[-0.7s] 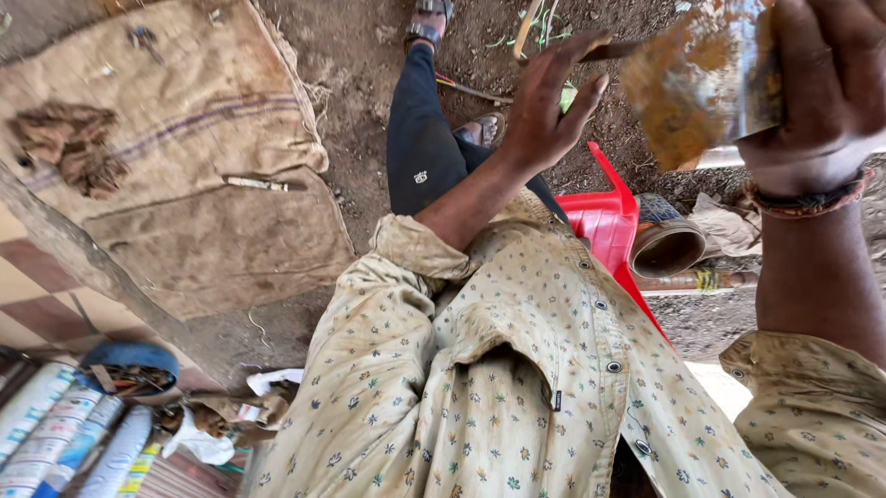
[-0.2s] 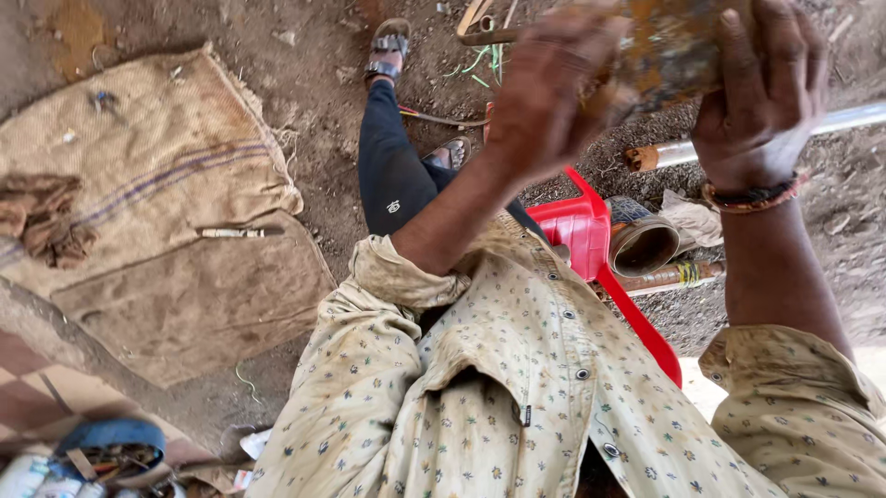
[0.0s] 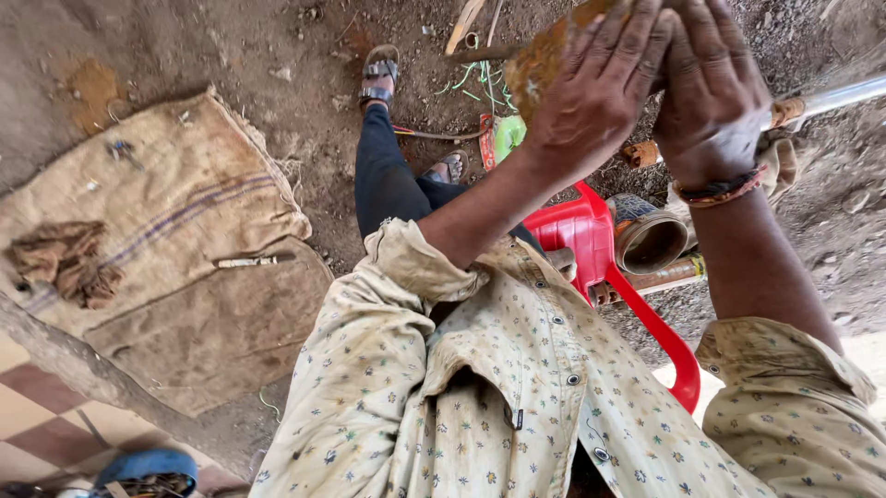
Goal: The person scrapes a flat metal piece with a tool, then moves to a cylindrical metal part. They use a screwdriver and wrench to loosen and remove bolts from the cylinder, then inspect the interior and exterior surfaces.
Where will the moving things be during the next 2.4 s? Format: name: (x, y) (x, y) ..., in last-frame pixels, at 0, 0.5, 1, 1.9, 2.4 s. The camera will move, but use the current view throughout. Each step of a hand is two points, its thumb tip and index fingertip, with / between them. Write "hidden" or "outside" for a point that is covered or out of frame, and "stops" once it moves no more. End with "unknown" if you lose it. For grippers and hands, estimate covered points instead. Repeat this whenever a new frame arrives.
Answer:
rusty cylindrical metal part: (609, 58) (621, 63) (605, 63) (636, 9) (638, 19)
left hand: (634, 68)/(667, 10) (595, 93)/(622, 28) (574, 79)/(605, 26) (605, 78)/(659, 33) (602, 89)/(634, 24)
right hand: (670, 47)/(671, 14) (657, 68)/(646, 29) (662, 81)/(649, 36) (661, 82)/(673, 32) (644, 96)/(671, 29)

